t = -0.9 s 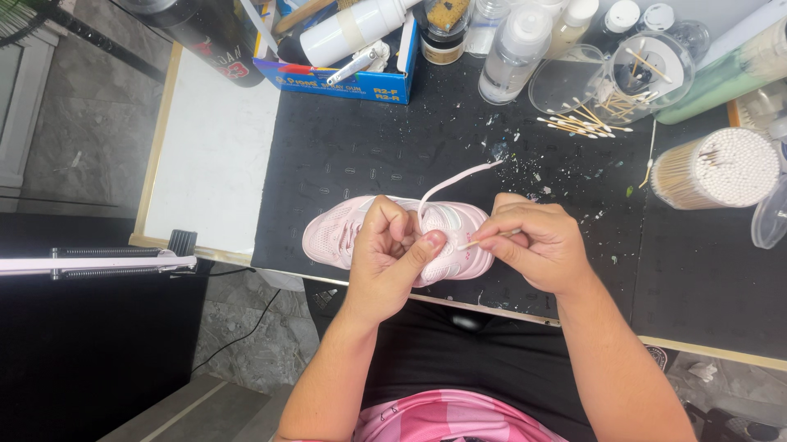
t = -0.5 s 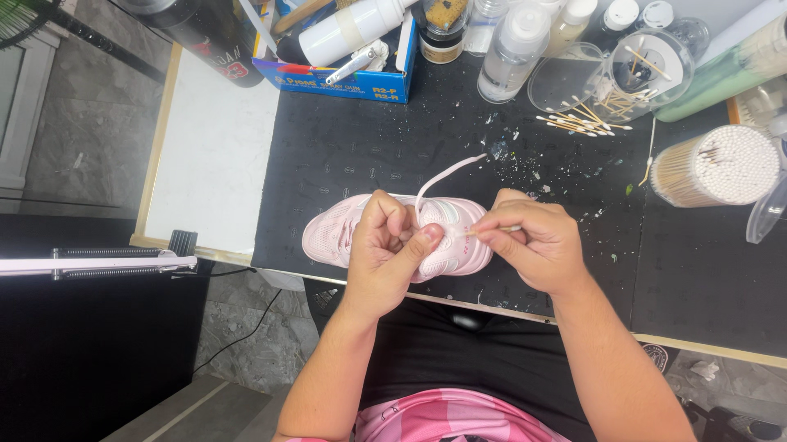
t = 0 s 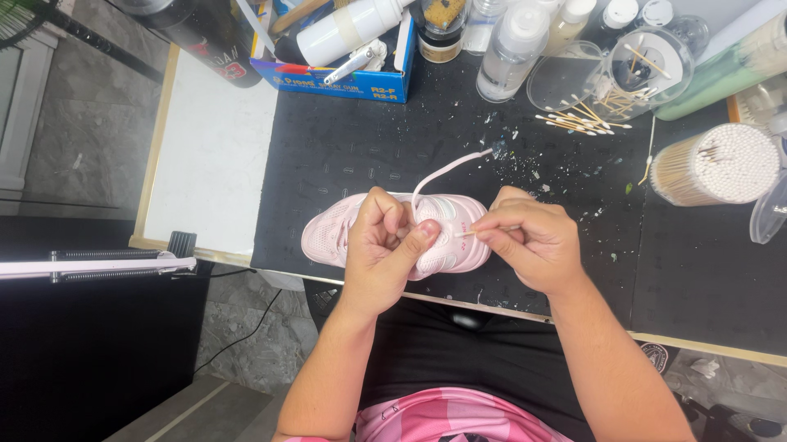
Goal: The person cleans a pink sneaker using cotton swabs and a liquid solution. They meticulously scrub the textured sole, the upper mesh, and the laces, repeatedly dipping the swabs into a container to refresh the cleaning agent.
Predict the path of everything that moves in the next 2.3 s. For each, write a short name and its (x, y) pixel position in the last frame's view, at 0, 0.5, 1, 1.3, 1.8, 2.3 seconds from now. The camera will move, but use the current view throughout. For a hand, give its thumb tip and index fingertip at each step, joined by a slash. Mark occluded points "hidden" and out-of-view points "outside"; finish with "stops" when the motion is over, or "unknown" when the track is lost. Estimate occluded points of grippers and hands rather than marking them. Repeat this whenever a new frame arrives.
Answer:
wooden cotton swab: (482, 231) (481, 240) (489, 227) (489, 228) (516, 213) (544, 204)
left hand: (431, 226)/(394, 231) (428, 226)/(390, 231) (437, 233)/(404, 233) (467, 270)/(419, 236) (484, 265)/(441, 238) (497, 218)/(487, 202)
right hand: (478, 237)/(477, 222) (475, 245)/(477, 229) (480, 233)/(480, 221) (479, 234)/(478, 223) (511, 214)/(508, 211) (537, 199)/(539, 198)

